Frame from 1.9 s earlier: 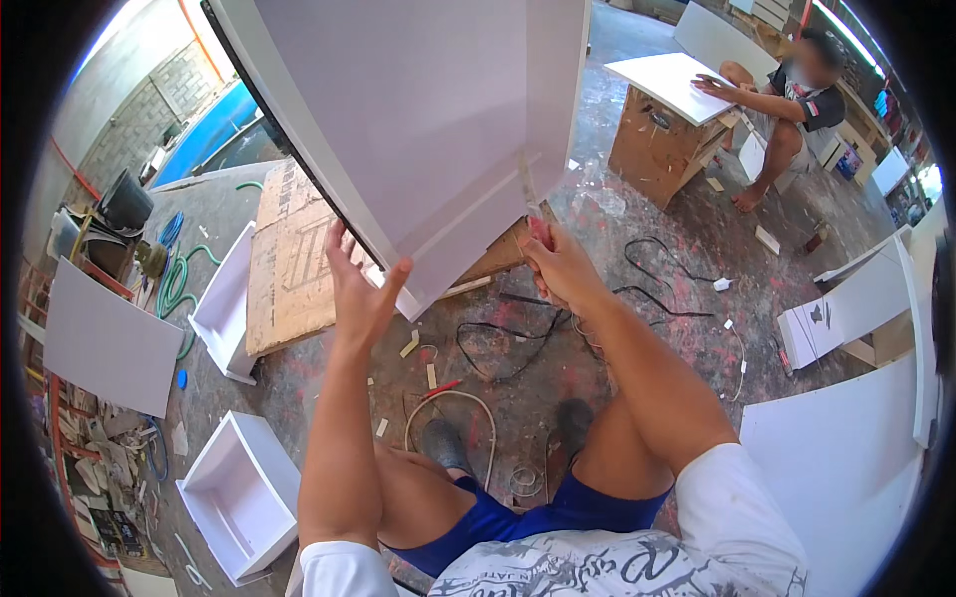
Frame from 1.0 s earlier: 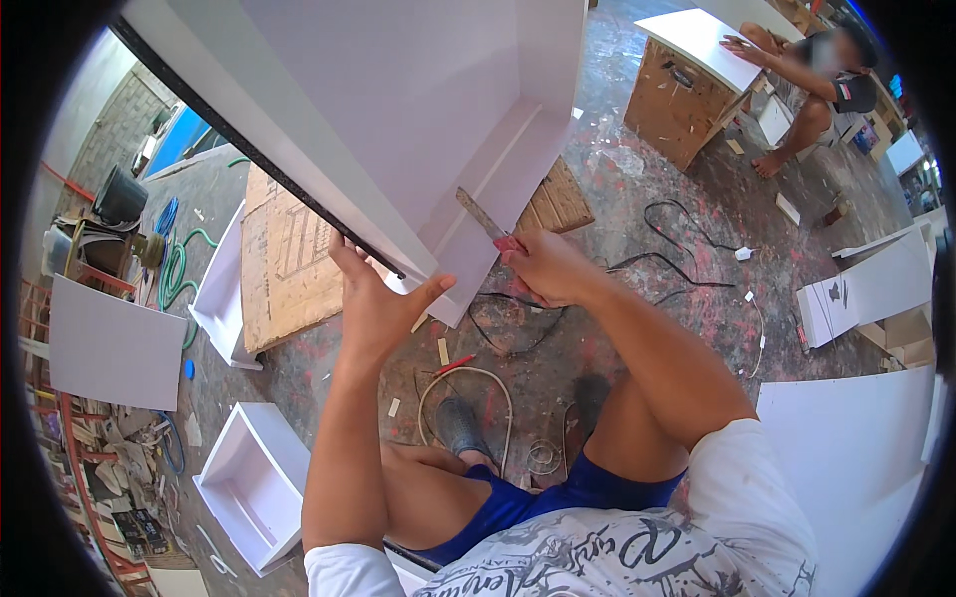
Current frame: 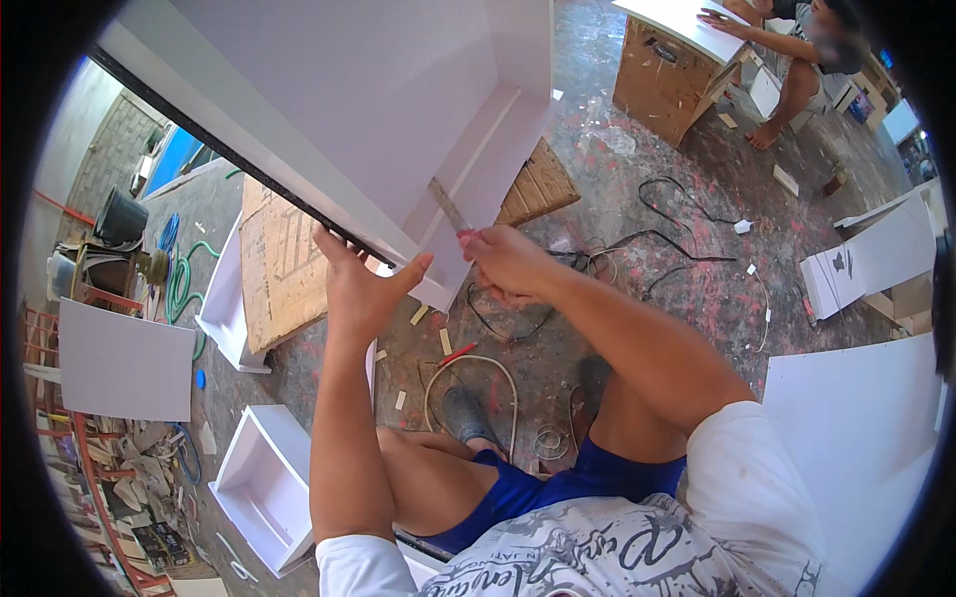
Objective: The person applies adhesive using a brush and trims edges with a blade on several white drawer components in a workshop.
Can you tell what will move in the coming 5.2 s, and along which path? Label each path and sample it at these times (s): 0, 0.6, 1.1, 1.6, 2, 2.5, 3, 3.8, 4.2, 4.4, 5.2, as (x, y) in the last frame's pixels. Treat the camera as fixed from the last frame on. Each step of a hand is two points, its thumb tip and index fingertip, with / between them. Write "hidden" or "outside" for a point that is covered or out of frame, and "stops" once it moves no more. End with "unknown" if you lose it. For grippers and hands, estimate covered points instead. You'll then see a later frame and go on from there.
red utility knife: (466, 236) (507, 215) (499, 224) (494, 228) (486, 227) (508, 209) (492, 234) (473, 251) (481, 262) (470, 264) (472, 274)
large white drawer with black slide rail: (366, 119) (377, 141) (374, 145) (372, 150) (371, 153) (369, 145) (367, 149) (358, 144) (358, 142) (359, 139) (353, 134)
right hand: (463, 246)/(467, 264) (520, 242)/(522, 223) (518, 250)/(521, 240) (511, 253)/(514, 246) (501, 258)/(507, 257) (513, 230)/(526, 228) (502, 253)/(500, 258) (483, 262)/(496, 274) (496, 273)/(506, 289) (478, 278)/(493, 291) (484, 292)/(497, 299)

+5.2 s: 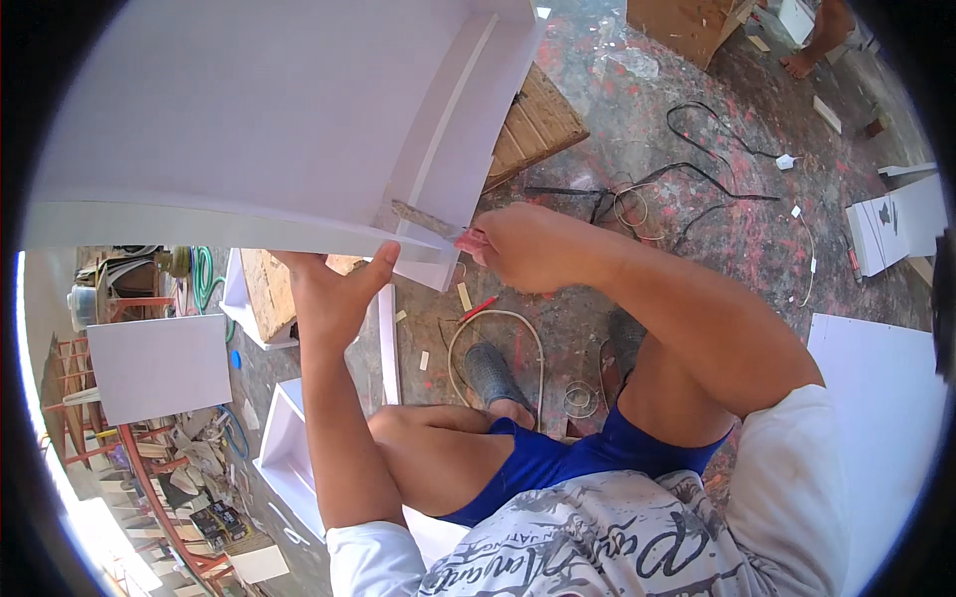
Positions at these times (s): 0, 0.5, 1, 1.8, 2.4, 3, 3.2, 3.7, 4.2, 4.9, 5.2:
red utility knife: (465, 239) (429, 252) (423, 263) (436, 264) (440, 267) (455, 155) (475, 143) (502, 137) (487, 160) (488, 165) (487, 168)
large white drawer with black slide rail: (291, 112) (286, 116) (279, 127) (277, 135) (273, 133) (277, 126) (285, 131) (327, 131) stops
left hand: (386, 244)/(299, 204) (361, 251)/(330, 225) (350, 255)/(323, 232) (358, 254)/(327, 230) (360, 254)/(332, 231) (360, 254)/(333, 234) (363, 258)/(337, 231) (375, 259)/(325, 217) (375, 255)/(323, 214) (372, 256)/(336, 219) (378, 252)/(286, 209)
right hand: (479, 259)/(498, 263) (444, 274)/(461, 270) (440, 289)/(461, 285) (447, 273)/(472, 293) (451, 276)/(483, 295) (461, 166)/(475, 189) (490, 149)/(500, 161) (518, 157)/(515, 135) (503, 180)/(503, 159) (508, 189)/(509, 171) (503, 198)/(506, 177)

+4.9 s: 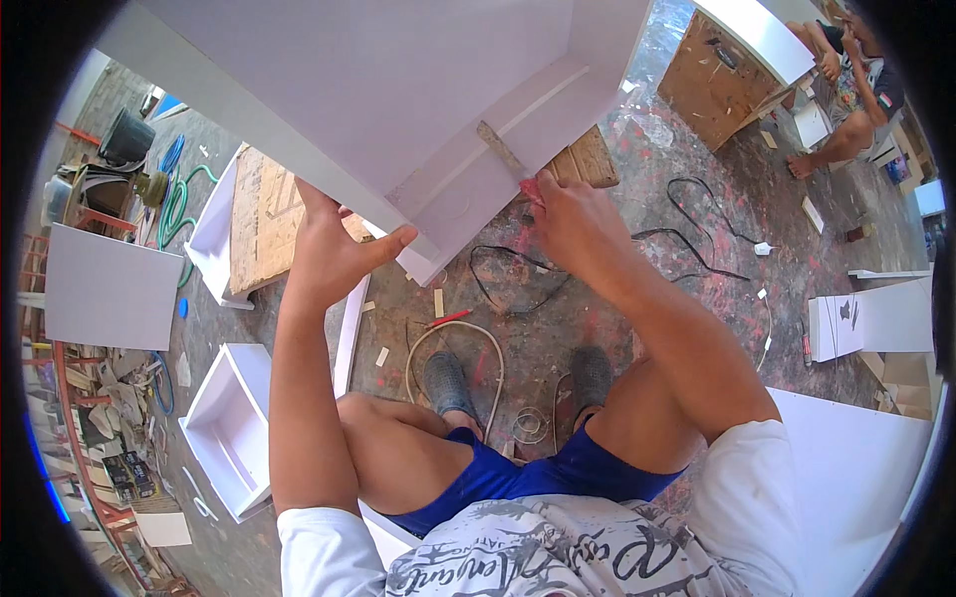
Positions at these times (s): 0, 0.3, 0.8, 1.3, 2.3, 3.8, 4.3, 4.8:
red utility knife: (526, 182) (524, 185) (497, 215) (491, 214) (462, 237) (572, 155) (627, 143) (615, 143)
large white drawer with black slide rail: (400, 101) (402, 98) (399, 95) (400, 95) (392, 74) (386, 60) (397, 59) (397, 58)
left hand: (401, 232)/(371, 185) (408, 230)/(325, 156) (408, 233)/(372, 178) (412, 232)/(328, 160) (419, 229)/(337, 163) (351, 227)/(331, 180) (342, 187)/(331, 179) (334, 193)/(325, 183)
right hand: (539, 210)/(542, 194) (532, 216)/(537, 198) (517, 230)/(521, 217) (514, 233)/(513, 215) (494, 252)/(494, 233) (580, 169)/(588, 172) (633, 153)/(642, 182) (625, 157)/(630, 171)

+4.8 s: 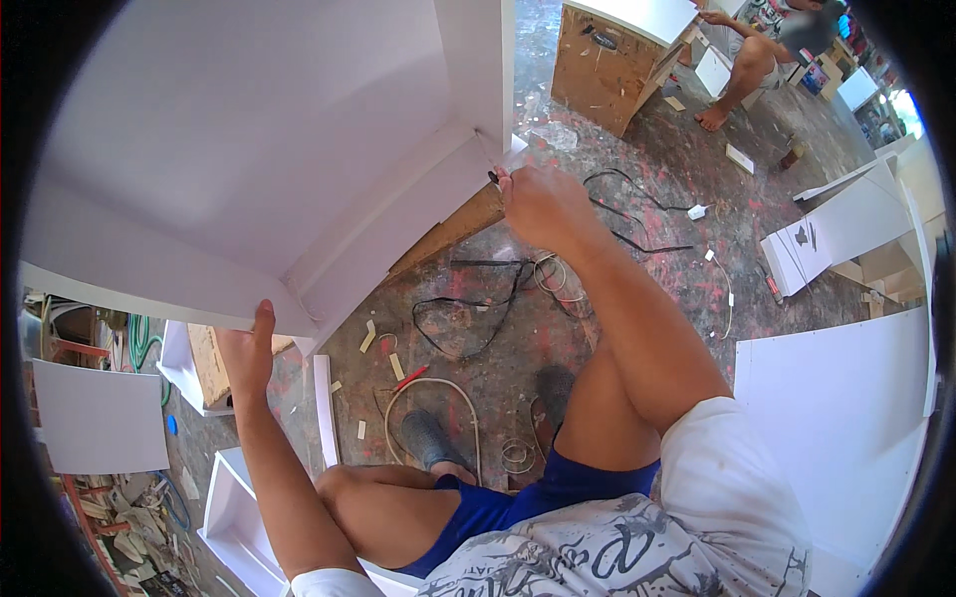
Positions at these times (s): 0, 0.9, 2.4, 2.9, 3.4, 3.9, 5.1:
red utility knife: (497, 173) (501, 164) (500, 163) (471, 163) (484, 169) stops
large white drawer with black slide rail: (279, 161) (274, 153) (282, 157) (313, 136) (292, 152) (284, 159) (280, 154)
right hand: (508, 184)/(521, 194) (517, 181)/(523, 188) (492, 159)/(499, 191) (466, 176)/(464, 190) (477, 171)/(482, 202) (479, 170)/(485, 191) (470, 169)/(472, 194)

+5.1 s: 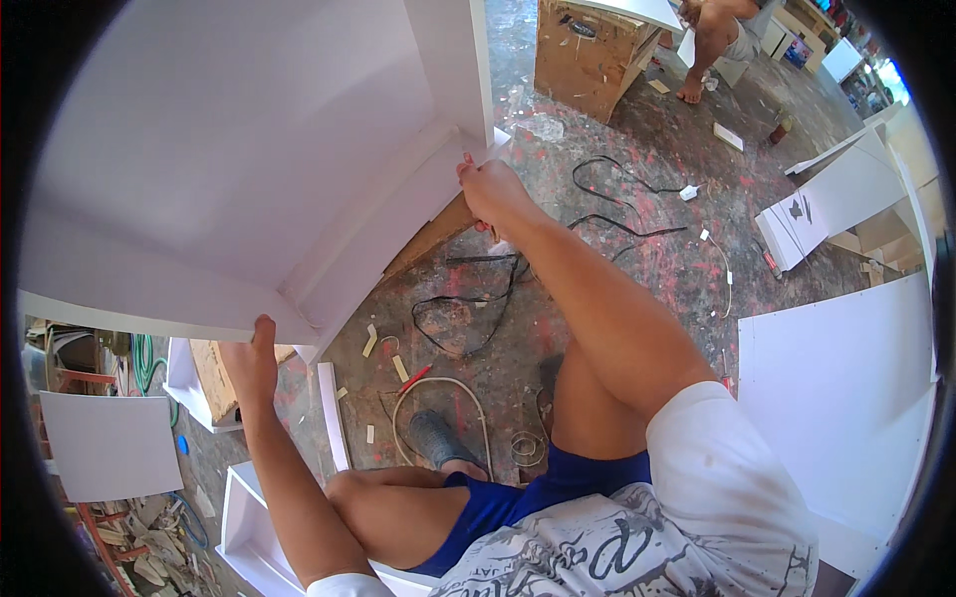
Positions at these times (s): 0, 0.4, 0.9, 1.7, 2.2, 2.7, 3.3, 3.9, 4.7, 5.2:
red utility knife: (468, 160) (466, 154) (470, 156) (471, 157) (464, 157) (456, 159) (439, 151) (450, 154) (477, 158) (485, 164)
left hand: (260, 320)/(255, 309) (259, 321)/(255, 307) (259, 321)/(257, 308) (262, 321)/(257, 309) (261, 322)/(256, 308) (258, 320)/(255, 304) (259, 323)/(253, 307) (257, 325)/(251, 310) (248, 298)/(235, 293) (238, 293)/(213, 289)
right hand: (457, 167)/(461, 191) (456, 155)/(461, 180) (460, 154)/(466, 183) (462, 157)/(468, 183) (459, 157)/(464, 181) (448, 186)/(469, 151) (438, 181)/(447, 162) (445, 182)/(445, 169) (483, 168)/(490, 168) (484, 158)/(509, 189)

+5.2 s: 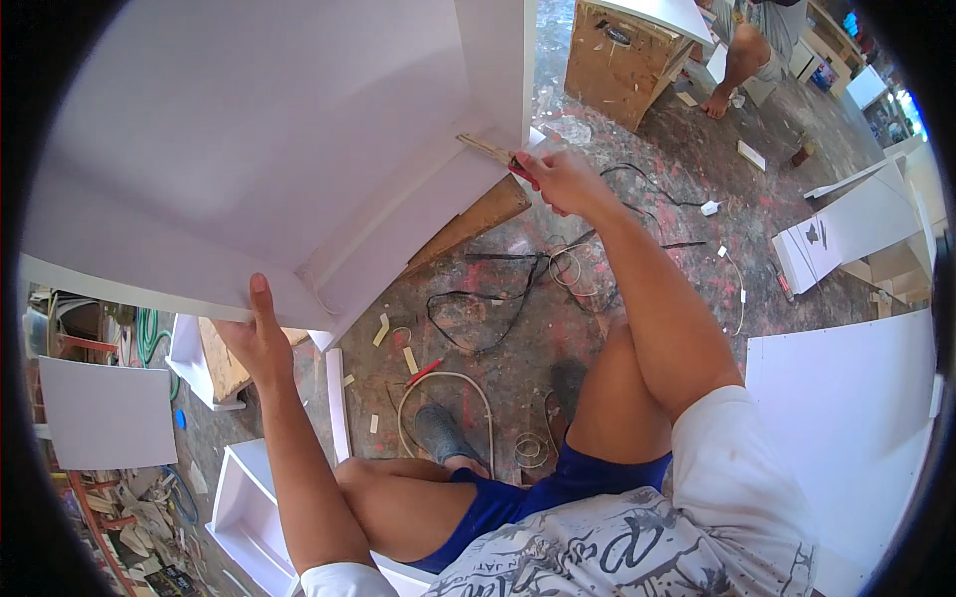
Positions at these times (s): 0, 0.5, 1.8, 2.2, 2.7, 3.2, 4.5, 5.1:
red utility knife: (515, 163) (520, 153) (513, 149) (515, 149) (512, 148) (518, 148) (517, 146) (530, 149)
left hand: (254, 273)/(227, 267) (251, 281)/(221, 273) (254, 286)/(227, 269) (255, 286)/(228, 271) (253, 285)/(228, 271) (255, 288)/(226, 273) (217, 306)/(218, 263) (240, 294)/(228, 259)
right hand: (515, 157)/(537, 190) (519, 168)/(541, 172) (509, 158)/(526, 152) (509, 158)/(532, 157) (509, 155)/(534, 163) (512, 156)/(540, 160) (519, 152)/(547, 160) (536, 155)/(566, 166)

